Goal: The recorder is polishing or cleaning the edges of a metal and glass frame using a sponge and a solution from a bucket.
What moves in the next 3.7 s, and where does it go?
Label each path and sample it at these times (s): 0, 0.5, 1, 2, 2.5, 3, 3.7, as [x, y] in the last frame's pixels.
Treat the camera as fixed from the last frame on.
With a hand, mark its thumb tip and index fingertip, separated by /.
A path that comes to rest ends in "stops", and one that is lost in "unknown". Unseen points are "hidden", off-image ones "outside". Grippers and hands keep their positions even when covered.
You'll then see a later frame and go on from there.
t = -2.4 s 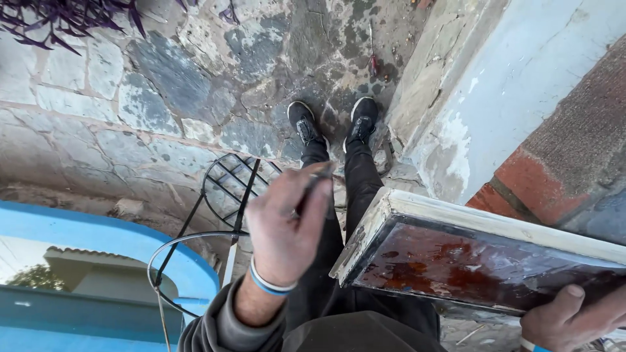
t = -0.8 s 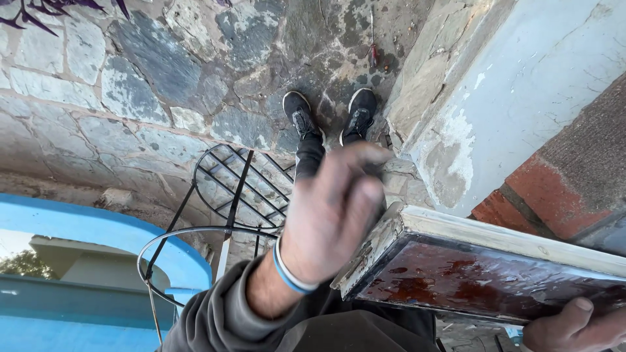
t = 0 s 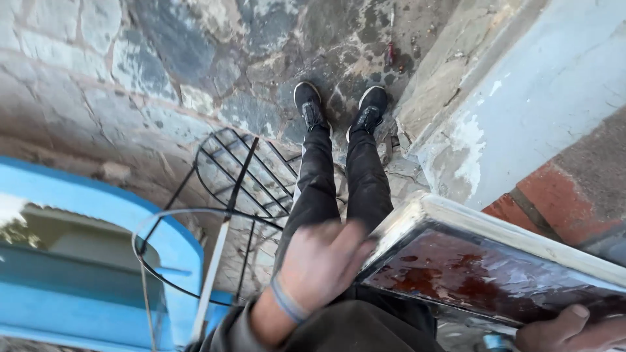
metal frame with amber glass: [489, 272] [530, 249] [597, 242] [556, 228] stops
folded dark sandpaper: [387, 201] [381, 223] hidden hidden hidden outside outside
left hand: [375, 241]/[360, 238] [370, 238]/[355, 232] [300, 283]/[303, 276] outside unknown
right hand: [575, 303]/outside [557, 301]/outside [564, 306]/outside outside outside outside outside

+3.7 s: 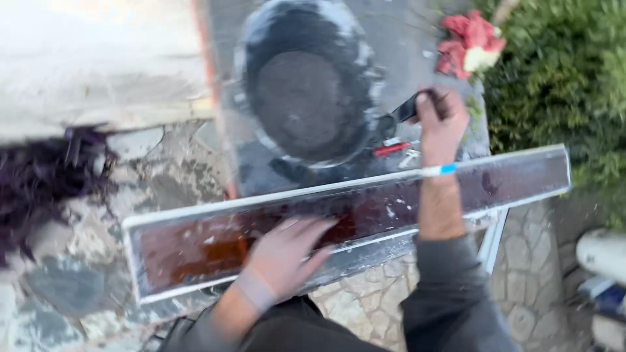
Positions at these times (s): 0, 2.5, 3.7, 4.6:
metal frame with amber glass: [357, 215] [357, 215] [357, 215] [344, 215]
left hand: [330, 252]/[330, 220] [386, 41]/[390, 39] outside [135, 254]/[126, 232]
right hand: [423, 95]/[423, 91] [365, 337]/[366, 334] outside [261, 291]/[263, 279]

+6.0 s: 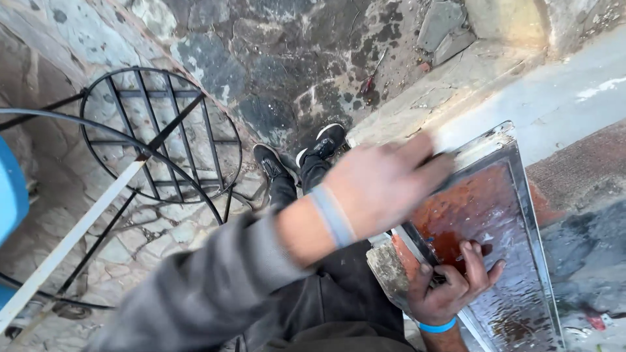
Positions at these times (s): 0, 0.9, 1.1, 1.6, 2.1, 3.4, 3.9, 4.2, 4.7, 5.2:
metal frame with amber glass: [479, 235] [466, 241] [469, 247] [473, 268] [472, 279] [495, 264] [495, 269] [506, 245] [512, 250] [504, 257]
folded dark sandpaper: [438, 278] [462, 288] [475, 296] [432, 160] hidden hidden hidden hidden [424, 198] [444, 180]
dark green sponge: [440, 161] [308, 228] [334, 214] hidden hidden hidden hidden hidden hidden hidden
left hand: [418, 183]/[447, 155] [301, 231]/[314, 213] [355, 227]/[347, 210] [373, 206]/[361, 211] [370, 201]/[357, 204] [374, 201]/[367, 203] [377, 204]/[372, 206] [376, 204]/[371, 204] [374, 206]/[371, 205] [380, 206]/[372, 206]
right hand: [428, 262]/[442, 264] [444, 283]/[456, 279] [475, 284]/[473, 277] [428, 184]/[414, 170] [426, 195]/[417, 185] [611, 169]/[466, 166] [427, 222]/[447, 170] [410, 210]/[419, 176] [412, 220]/[421, 201] [450, 217]/[468, 203]

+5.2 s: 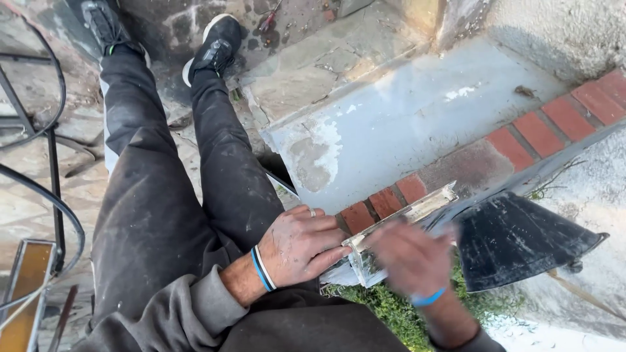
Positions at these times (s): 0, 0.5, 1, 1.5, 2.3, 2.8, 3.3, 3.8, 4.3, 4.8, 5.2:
metal frame with amber glass: [391, 230] [393, 242] [396, 240] [388, 242] [390, 240] [382, 234] [396, 219] [381, 236] [382, 228] stops
folded dark sandpaper: [400, 222] [423, 211] [448, 198] [427, 210] [432, 197] [405, 215] [377, 233] [408, 217] hidden hidden hidden
right hand: [392, 243]/[397, 219] [405, 231]/[398, 219] [428, 215]/[433, 196] [426, 212]/[423, 204] [408, 240]/[393, 220] [402, 234]/[389, 228] [377, 271]/[405, 213] [396, 245]/[390, 232] [391, 237]/[386, 235] [370, 240]/[365, 239] [380, 239]/[368, 234]

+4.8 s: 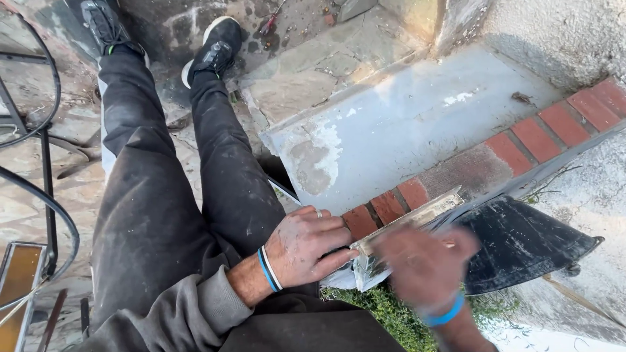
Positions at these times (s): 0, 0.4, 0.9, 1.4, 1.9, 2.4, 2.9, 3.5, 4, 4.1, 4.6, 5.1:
metal frame with amber glass: [386, 235] [387, 232] [382, 244] [390, 232] [394, 230] [376, 247] [388, 257] [388, 257] [386, 277] [391, 272] [378, 273] [378, 273]
folded dark sandpaper: hidden hidden [394, 235] [376, 249] [364, 259] [392, 237] [428, 248] [402, 249] [365, 251] [398, 239] hidden hidden
dark green sponge: hidden hidden hidden [334, 250] [334, 249] [332, 248] [308, 239] [324, 260] [338, 264] [339, 266] [339, 265] [337, 261]
left hand: [355, 257]/[342, 246] [354, 256]/[340, 245] [352, 258]/[339, 246] [352, 258]/[339, 246] [351, 258]/[340, 242] [350, 259]/[340, 242] [332, 251]/[319, 236] [342, 268]/[350, 238] [355, 266]/[356, 245] stops
right hand: [377, 248]/[372, 246] [386, 247]/[375, 242] [382, 257]/[372, 246] [376, 262]/[375, 242] [361, 265]/[361, 258] [374, 259]/[379, 237] [429, 246]/[431, 247] [407, 239]/[405, 244] [373, 252]/[373, 247] [386, 249]/[383, 244] [379, 247]/[373, 244] [382, 243]/[380, 245]

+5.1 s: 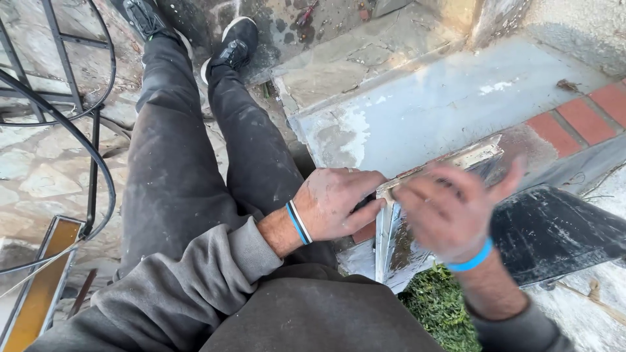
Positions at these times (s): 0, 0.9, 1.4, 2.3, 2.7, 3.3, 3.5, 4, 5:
metal frame with amber glass: [406, 223] [408, 218] [417, 217] [402, 222] [406, 216] [432, 214] [430, 213] [425, 213] [413, 217]
folded dark sandpaper: hidden hidden hidden hidden hidden [483, 155] [480, 154] [477, 154] [448, 168]
left hand: [382, 203]/[382, 187] [383, 203]/[382, 189] [383, 202]/[383, 188] [382, 204]/[381, 188] [382, 205]/[382, 188] [402, 228]/[400, 194] [404, 224]/[401, 187] [406, 210]/[412, 181] [394, 208]/[408, 159]
right hand: [412, 194]/[409, 195] [419, 184]/[416, 182] [426, 181]/[421, 179] [404, 198]/[404, 190] [409, 193]/[408, 188] [489, 150]/[481, 150] [491, 153]/[478, 147] [485, 154]/[473, 149] [452, 172]/[453, 159]

